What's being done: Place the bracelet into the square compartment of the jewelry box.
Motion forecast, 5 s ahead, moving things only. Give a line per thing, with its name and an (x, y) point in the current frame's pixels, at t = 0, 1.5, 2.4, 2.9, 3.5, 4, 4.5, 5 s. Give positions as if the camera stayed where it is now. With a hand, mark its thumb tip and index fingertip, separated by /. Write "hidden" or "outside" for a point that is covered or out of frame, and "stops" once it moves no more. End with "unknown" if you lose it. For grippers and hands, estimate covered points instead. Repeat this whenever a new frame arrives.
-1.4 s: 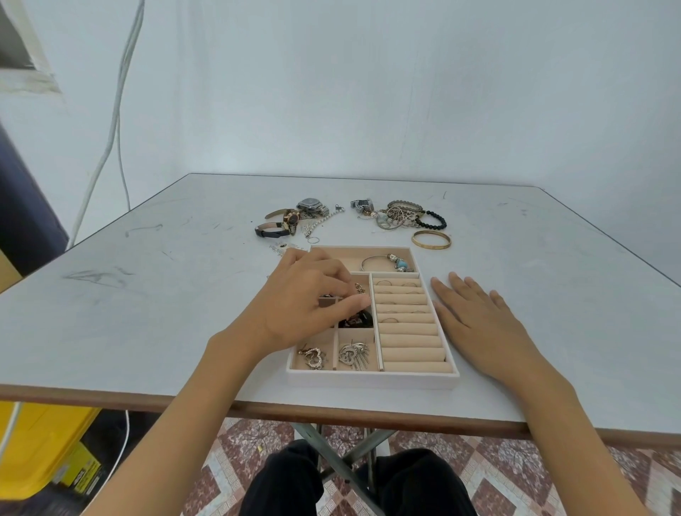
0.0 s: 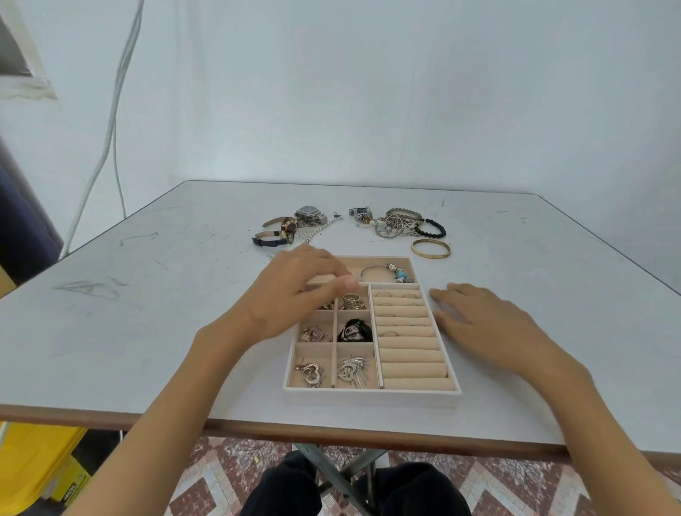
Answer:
thin metal ring: hidden hidden hidden (380, 225) (403, 282) (417, 331) stops
thin metal ring: hidden hidden hidden (322, 235) (361, 294) (348, 295) stops
left hand: (355, 274)/(356, 287) (378, 221)/(379, 219) (364, 212)/(364, 215) (318, 231)/(319, 231) (355, 295)/(356, 293) (344, 296)/(346, 294) stops
right hand: (435, 307)/(428, 286) (387, 233)/(387, 227) (390, 229)/(393, 228) (393, 218)/(392, 222) (409, 280)/(409, 285) (425, 324)/(425, 328) (417, 315)/(410, 311) (415, 322)/(407, 330)

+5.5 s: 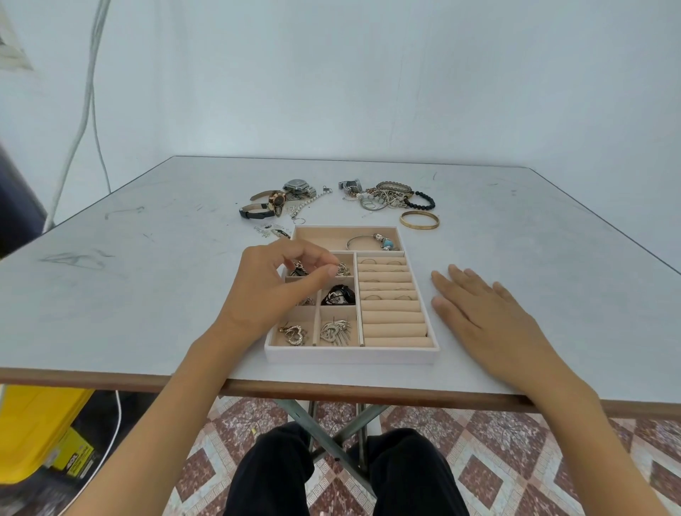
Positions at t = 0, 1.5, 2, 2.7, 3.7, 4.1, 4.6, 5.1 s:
thin metal ring: (342, 271) (378, 304) (377, 308) stops
left hand: (334, 268)/(337, 264) (377, 300)/(387, 299) (378, 306)/(383, 307) (337, 216)/(350, 207) (364, 191)/(369, 193) (367, 193)/(369, 189) (360, 193)/(365, 192) (317, 182)/(317, 180)
right hand: (437, 297)/(430, 264) (437, 296)/(433, 263) (437, 296)/(432, 263) (435, 287)/(426, 269) (372, 203)/(379, 195) (372, 203)/(378, 195) (371, 204)/(377, 198) (375, 189)/(380, 186)

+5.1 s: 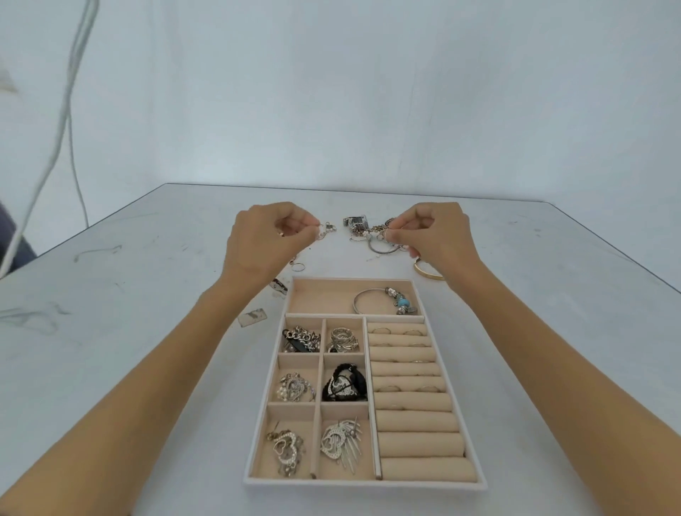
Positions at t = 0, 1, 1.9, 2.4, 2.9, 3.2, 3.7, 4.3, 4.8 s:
thin metal ring: (380, 237) (425, 406) (426, 406) (434, 408) stops
thin metal ring: (321, 233) (329, 297) (327, 298) (342, 303) (403, 418) (400, 421) stops
left hand: (319, 228)/(319, 226) (326, 294)/(328, 289) (325, 292)/(326, 288) (338, 298)/(339, 291) (411, 422)/(412, 415) (410, 429)/(407, 418) (410, 432)/(409, 431) (405, 449)/(407, 437) (408, 452)/(415, 430)
right hand: (387, 236)/(393, 232) (423, 404)/(431, 400) (435, 400)/(421, 415) (475, 386)/(462, 334) stops

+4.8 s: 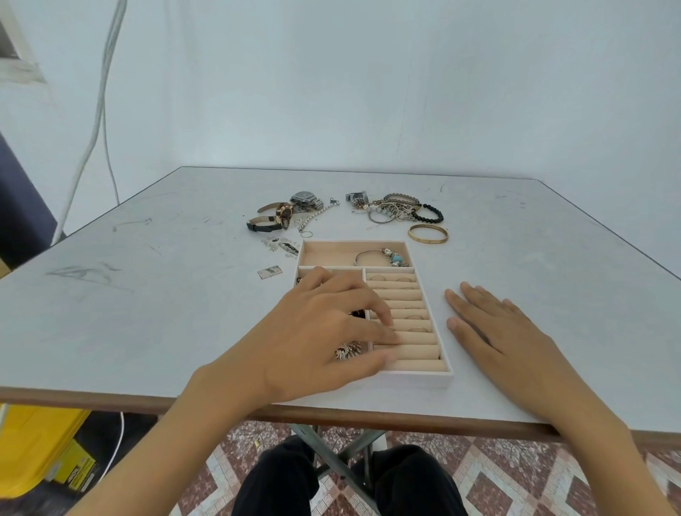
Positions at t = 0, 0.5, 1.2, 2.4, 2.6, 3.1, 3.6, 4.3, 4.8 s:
thin metal ring: (306, 234) (306, 234) (309, 228) hidden hidden (306, 211) (319, 199) (307, 209) (312, 216)
silver charm bangle: (381, 215) (381, 215) (381, 215) (382, 215) (385, 209) (405, 148) (399, 161) (374, 233) (384, 250)
left hand: (395, 349)/(402, 341) (292, 221)/(304, 221) (304, 228)/(310, 230) (315, 229)/(305, 224) (313, 229)/(302, 223) (304, 217)/(307, 213) (318, 208)/(321, 200) (304, 216)/(310, 207) (308, 223)/(316, 212)
right hand: (453, 315)/(443, 279) (453, 316)/(444, 278) (424, 228)/(423, 231) (392, 208)/(393, 204) (390, 197)/(396, 200) (411, 134)/(411, 138) (392, 155)/(403, 146) (367, 227)/(368, 218) (377, 241)/(382, 236)

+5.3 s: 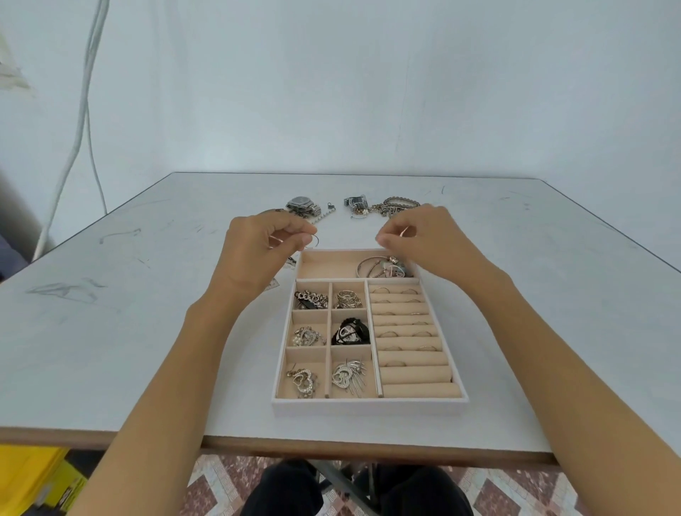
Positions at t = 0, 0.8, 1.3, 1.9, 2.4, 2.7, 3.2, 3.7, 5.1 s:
thin metal ring: (313, 241) hidden hidden hidden (437, 360) (437, 361) (437, 360) (427, 363) (427, 363)
left hand: (308, 236)/(317, 228) (431, 332)/(432, 331) (444, 340)/(441, 335) (437, 338)/(446, 336) (442, 344)/(445, 337) (441, 343)/(443, 336) (438, 341)/(446, 339) (386, 278)/(394, 280) (296, 221)/(295, 225)
right hand: (381, 238)/(380, 245) (456, 322)/(453, 282) (456, 322)/(452, 284) (455, 322)/(452, 283) (456, 322)/(452, 283) (456, 324)/(453, 284) (457, 322)/(451, 282) (453, 317)/(448, 278) (363, 210)/(359, 210)

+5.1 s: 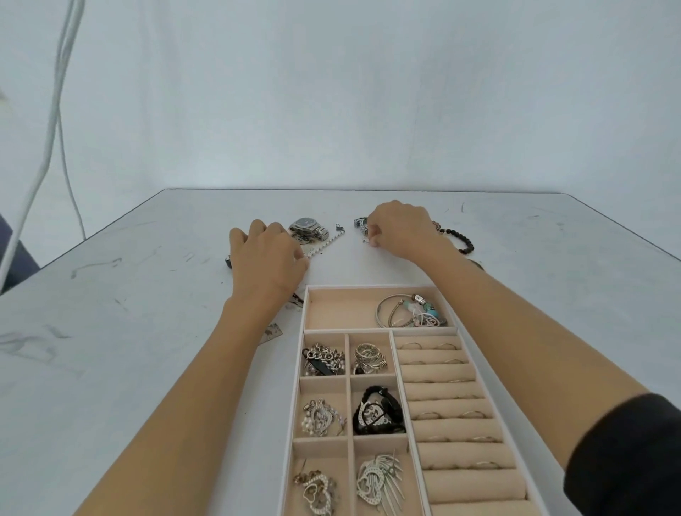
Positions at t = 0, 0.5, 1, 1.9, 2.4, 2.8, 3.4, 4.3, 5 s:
thin hoop with sparkly charm: (369, 238) (387, 208) (399, 199) (387, 215) (385, 320) (372, 446) (376, 457) (376, 449) (376, 449)
chain bracelet with dark charm: (322, 246) (322, 247) (314, 225) (297, 187) (279, 233) (277, 271) (270, 285) (271, 282) (296, 376)
left hand: (301, 249)/(300, 252) (302, 241)/(300, 249) (304, 186)/(306, 198) (288, 144)/(303, 155) (270, 179)/(287, 191) (266, 210)/(283, 217) (267, 216)/(284, 225) (266, 214)/(280, 218) (295, 253)/(319, 268)
right hand: (377, 233)/(372, 233) (389, 204)/(390, 207) (401, 195)/(401, 199) (394, 210)/(389, 209) (387, 322)/(371, 312) (369, 451)/(363, 456) (369, 475)/(362, 467) (504, 400)/(488, 349) (508, 407)/(490, 348)

